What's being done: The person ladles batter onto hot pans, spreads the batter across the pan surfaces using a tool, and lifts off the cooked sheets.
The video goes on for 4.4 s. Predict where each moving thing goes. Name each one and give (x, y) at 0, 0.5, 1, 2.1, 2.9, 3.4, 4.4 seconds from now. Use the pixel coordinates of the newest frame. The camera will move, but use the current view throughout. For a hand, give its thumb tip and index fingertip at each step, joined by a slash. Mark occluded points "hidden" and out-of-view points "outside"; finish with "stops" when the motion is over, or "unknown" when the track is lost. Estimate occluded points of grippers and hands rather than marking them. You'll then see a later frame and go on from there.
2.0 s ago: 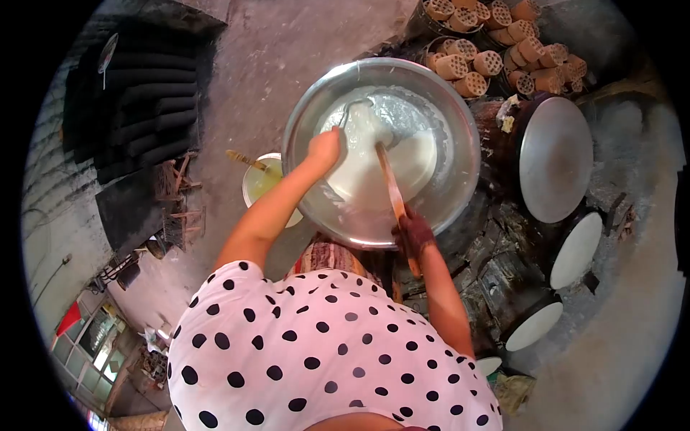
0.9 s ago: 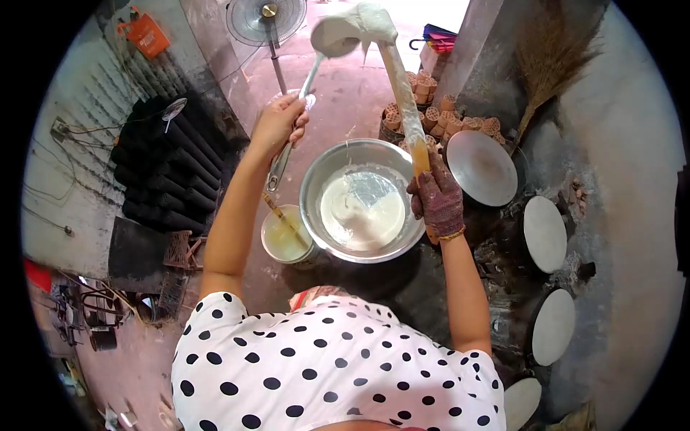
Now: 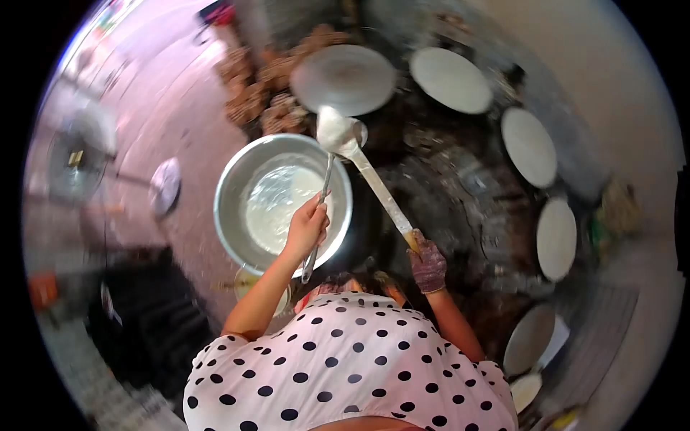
metal ladle: (328, 178) (511, 252) (551, 345) (583, 322) (567, 293) (578, 289) (562, 276)
long flat wooden spreader: (383, 195) (497, 289) (500, 388) (513, 363) (523, 355) (533, 347) (534, 349)
left hand: (327, 204)/(335, 195) (495, 261)/(500, 257) (545, 344)/(543, 344) (573, 316)/(579, 317) (564, 287)/(559, 292) (569, 291)/(566, 293) (554, 279)/(548, 283)
right hand: (410, 249)/(415, 230) (472, 325)/(488, 320) (470, 397)/(479, 400) (505, 353)/(506, 358) (513, 355)/(510, 358) (516, 358)/(514, 356) (519, 359)/(519, 357)

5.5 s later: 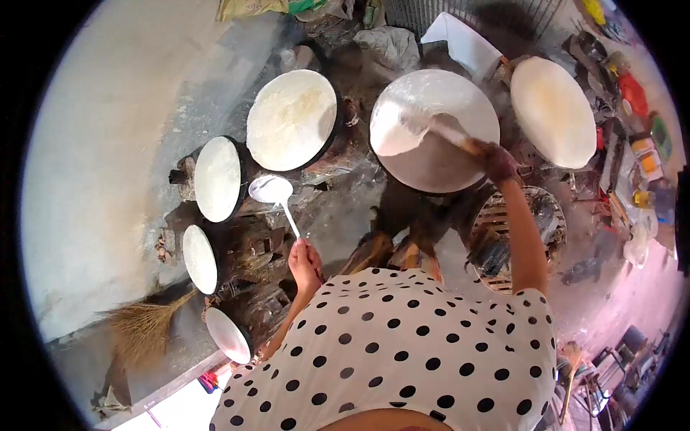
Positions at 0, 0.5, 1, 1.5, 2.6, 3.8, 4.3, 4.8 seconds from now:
metal ladle: (289, 215) (284, 222) (255, 238) (254, 231) (302, 201) (300, 208) (354, 191) (380, 174)
long flat wooden spreader: (447, 133) (455, 167) (419, 170) (435, 172) (474, 174) (451, 150) (448, 159) (419, 167)
left hand: (298, 239)/(308, 247) (289, 244)/(296, 252) (260, 258)/(266, 264) (259, 251)/(265, 257) (306, 227)/(313, 234) (299, 230)/(306, 236) (348, 201)/(358, 201) (377, 182)/(384, 185)
right hand: (469, 161)/(466, 144) (440, 205)/(446, 192) (391, 206)/(396, 206) (410, 212)/(418, 213) (478, 215)/(476, 215) (454, 197)/(457, 184) (464, 208)/(467, 194) (427, 213)/(432, 199)

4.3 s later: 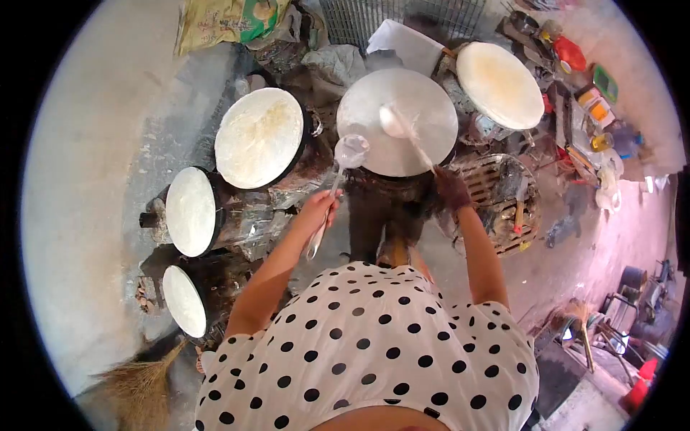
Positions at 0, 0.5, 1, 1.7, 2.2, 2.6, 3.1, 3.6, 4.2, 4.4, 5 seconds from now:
metal ladle: (336, 183) (360, 159) (311, 194) (208, 252) (210, 252) (208, 246) (185, 240) (236, 158) (277, 143) (229, 201) (211, 378)
long flat wooden spreader: (415, 142) (391, 153) (389, 174) (253, 73) (249, 85) (216, 89) (266, 71) outside (460, 73) (485, 115) (200, 289)
round cooked sheet with browned patch: (259, 138) (259, 138) (259, 138) (259, 138) (272, 138) (242, 138) (268, 134) (478, 33) (496, 78) (496, 78) hidden
left hand: (332, 193)/(341, 193) (358, 166)/(365, 169) (302, 213)/(316, 207) (209, 266)/(216, 256) (208, 267)/(216, 259) (206, 259)/(214, 251) (187, 253)/(192, 244) (227, 178)/(241, 171) (263, 169)/(277, 160) (230, 235)/(238, 218) (214, 382)/(213, 377)
right hand: (440, 183)/(439, 169) (408, 193)/(409, 180) (415, 193)/(416, 179) (278, 89)/(289, 85) (274, 86)/(282, 80) (241, 89)/(248, 82) (291, 92)/(299, 89) (502, 14)/(506, 9) (485, 103)/(486, 99) (450, 88)/(451, 82) (220, 287)/(212, 276)

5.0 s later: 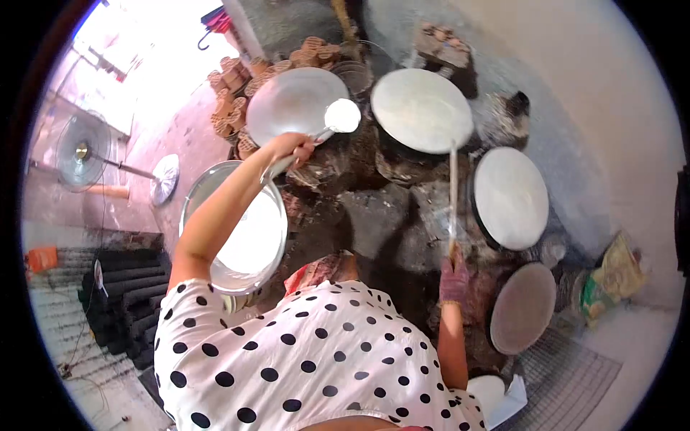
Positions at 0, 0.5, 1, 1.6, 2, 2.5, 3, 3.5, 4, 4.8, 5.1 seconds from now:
metal ladle: (320, 138) (306, 88) (260, 63) (235, 159) (229, 175) (232, 184) (239, 193) (238, 196) (242, 201) (238, 215) (232, 226)
long flat wooden spreader: (453, 210) (348, 105) (323, 94) (323, 97) (329, 90) (307, 85) (287, 98) (298, 102) (298, 99) (313, 126) (293, 129)
left hand: (312, 140)/(320, 143) (304, 96)/(308, 99) (259, 83)/(259, 75) (235, 176)/(241, 170) (232, 192)/(237, 185) (236, 200)/(240, 193) (242, 207)/(248, 200) (243, 211)/(248, 203) (247, 215)/(251, 208) (243, 229)/(248, 223) (235, 241)/(241, 233)
right hand: (447, 258)/(459, 244) (369, 137)/(372, 121) (327, 124)/(336, 117) (319, 126)/(329, 121) (326, 119)/(334, 110) (318, 110)/(324, 102) (312, 112)/(314, 103) (322, 108)/(320, 98) (322, 103)/(317, 96) (350, 116)/(343, 109) (307, 155)/(310, 155)

